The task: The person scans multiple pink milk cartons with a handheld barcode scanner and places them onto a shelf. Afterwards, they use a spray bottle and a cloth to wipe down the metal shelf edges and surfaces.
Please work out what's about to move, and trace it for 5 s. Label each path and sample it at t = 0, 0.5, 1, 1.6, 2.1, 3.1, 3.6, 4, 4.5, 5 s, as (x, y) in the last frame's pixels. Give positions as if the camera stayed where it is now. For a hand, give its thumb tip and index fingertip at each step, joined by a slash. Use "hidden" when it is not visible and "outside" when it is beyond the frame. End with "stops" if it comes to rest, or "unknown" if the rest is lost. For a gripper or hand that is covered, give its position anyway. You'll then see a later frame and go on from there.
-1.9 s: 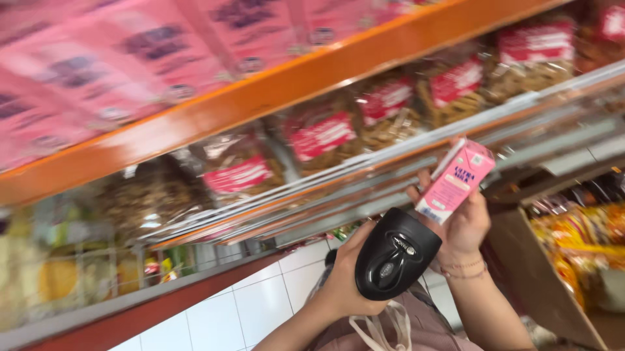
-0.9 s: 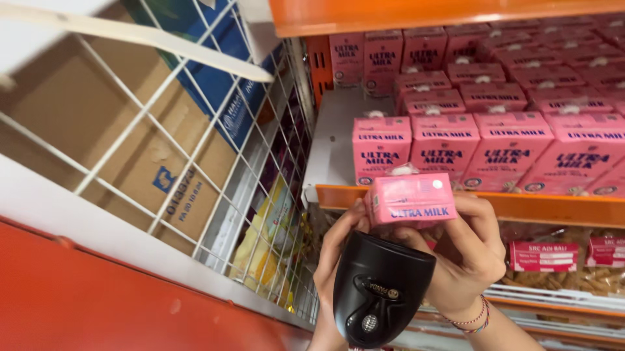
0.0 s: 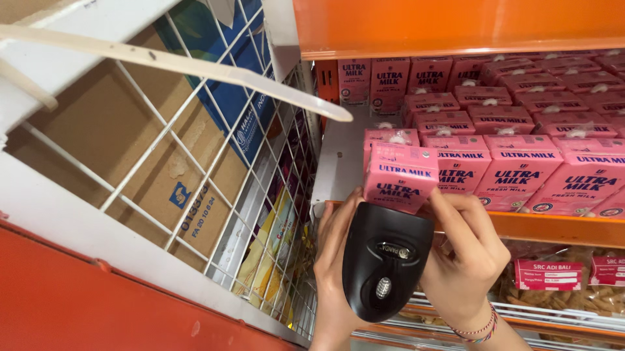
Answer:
pink Ultra Milk carton: (401, 176) (392, 168) stops
black handheld barcode scanner: (387, 261) (382, 252) (383, 244) (374, 234) (387, 295) outside outside outside outside outside
left hand: (402, 271)/(362, 206) (402, 269)/(366, 206) (400, 261)/(368, 196) (394, 256)/(369, 204) (382, 269)/(358, 239) outside outside outside outside outside
right hand: (423, 221)/(436, 185) (430, 226)/(424, 182) (428, 214)/(426, 176) (411, 207)/(423, 173) (440, 246)/(475, 223) outside outside outside outside outside

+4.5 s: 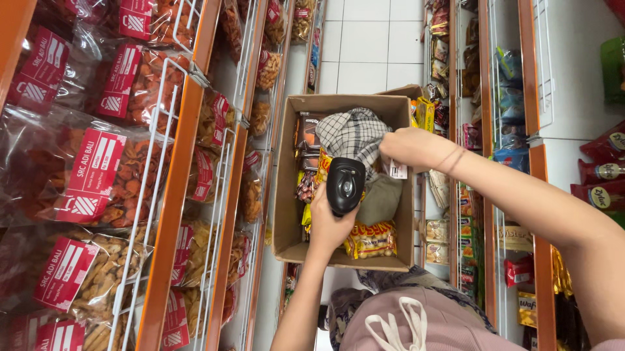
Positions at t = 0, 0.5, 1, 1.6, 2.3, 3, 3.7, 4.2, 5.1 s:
pink Ultra Milk carton: (395, 166) (402, 173) (375, 200) (297, 267) outside outside outside outside outside
black handheld barcode scanner: (345, 185) (358, 198) (328, 242) outside outside outside outside outside outside
left hand: (356, 202)/(347, 187) (365, 208)/(378, 185) (348, 270)/(343, 213) outside outside outside outside outside unknown
right hand: (401, 158)/(398, 160) (428, 170)/(414, 163) (381, 237)/(382, 190) (305, 279)/(279, 254) outside outside outside unknown

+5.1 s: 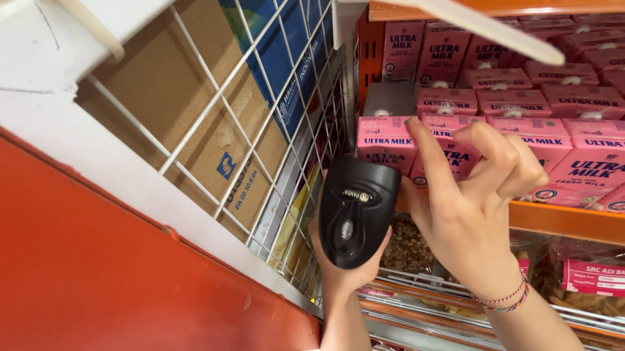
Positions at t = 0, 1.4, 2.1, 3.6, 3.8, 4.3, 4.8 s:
pink Ultra Milk carton: (388, 143) (344, 143) hidden hidden hidden hidden hidden
black handheld barcode scanner: (356, 212) (444, 327) outside outside stops
left hand: (387, 221)/(337, 168) (455, 288)/(465, 275) outside outside outside outside outside
right hand: (410, 179)/(415, 128) (558, 303)/(581, 289) outside outside outside outside outside

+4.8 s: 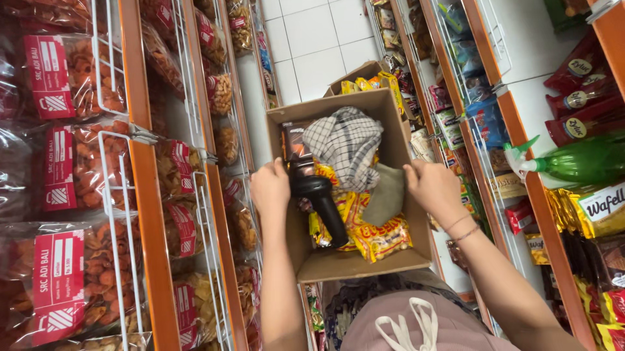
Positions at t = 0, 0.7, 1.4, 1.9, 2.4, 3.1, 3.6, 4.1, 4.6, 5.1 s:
open cardboard box of snacks: (349, 187) (395, 167) (395, 164) (395, 172) (397, 165) (409, 176) (410, 183) (456, 216) (461, 238) (448, 228)
left hand: (277, 157)/(277, 169) (320, 144)/(319, 157) (370, 79)/(346, 74) (385, 83)/(366, 76) (371, 84)/(353, 89) (368, 102)/(350, 107) (362, 109)/(346, 115) (407, 135)/(386, 138) (445, 137)/(422, 134) (461, 142)/(442, 132)
right hand: (405, 167)/(413, 174) (451, 145)/(459, 153) (477, 192)/(489, 223) (441, 238)/(431, 257) (463, 222)/(454, 239) (483, 227)/(477, 245) (484, 228)/(477, 245) (536, 276)/(521, 293) (504, 335)/(480, 343) (467, 322)/(444, 327)

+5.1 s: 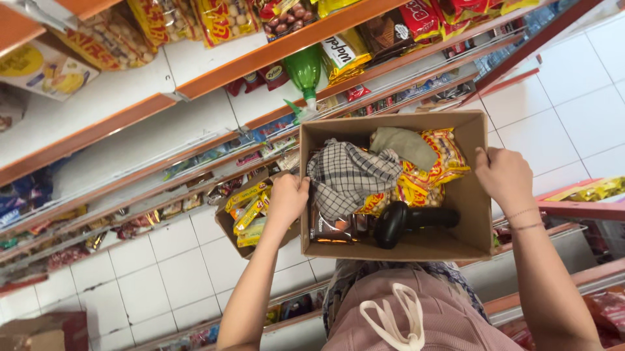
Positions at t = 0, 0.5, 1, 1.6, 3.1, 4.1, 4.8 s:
open cardboard box of snacks: (395, 185) (395, 181) (418, 174) (487, 146) (598, 121) outside outside
left hand: (308, 177)/(300, 193) (309, 171)/(303, 189) (333, 151)/(326, 170) (410, 98)/(396, 115) (542, 44)/(511, 58) (611, 8)/(581, 22) (618, 2)/(588, 17)
right hand: (479, 150)/(488, 167) (475, 154)/(487, 170) (502, 149)/(512, 166) (580, 149)/(581, 168) outside outside outside

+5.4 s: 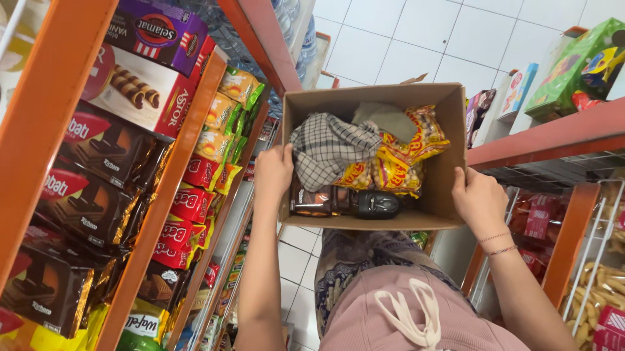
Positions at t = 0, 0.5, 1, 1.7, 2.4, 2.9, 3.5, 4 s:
open cardboard box of snacks: (374, 158) (380, 142) stops
olive green cloth: (385, 119) (385, 119) (385, 119) (387, 105) (379, 120) (338, 202) (252, 259) (263, 239)
checkered cloth: (330, 147) (330, 147) (343, 116) (326, 133) (321, 136) (300, 164) stops
left hand: (290, 144)/(285, 156) (299, 115)/(291, 127) (358, 154)/(362, 115) (312, 133)/(316, 109) (319, 160)/(309, 132) (311, 225)/(307, 191) (214, 274)/(244, 239) (237, 253)/(255, 230)
right hand: (458, 169)/(461, 177) (459, 167)/(461, 181) (391, 132)/(410, 102) (384, 142)/(395, 101) (393, 115)/(396, 108) (337, 177)/(332, 173) (241, 242)/(240, 228) (337, 173)/(351, 162)

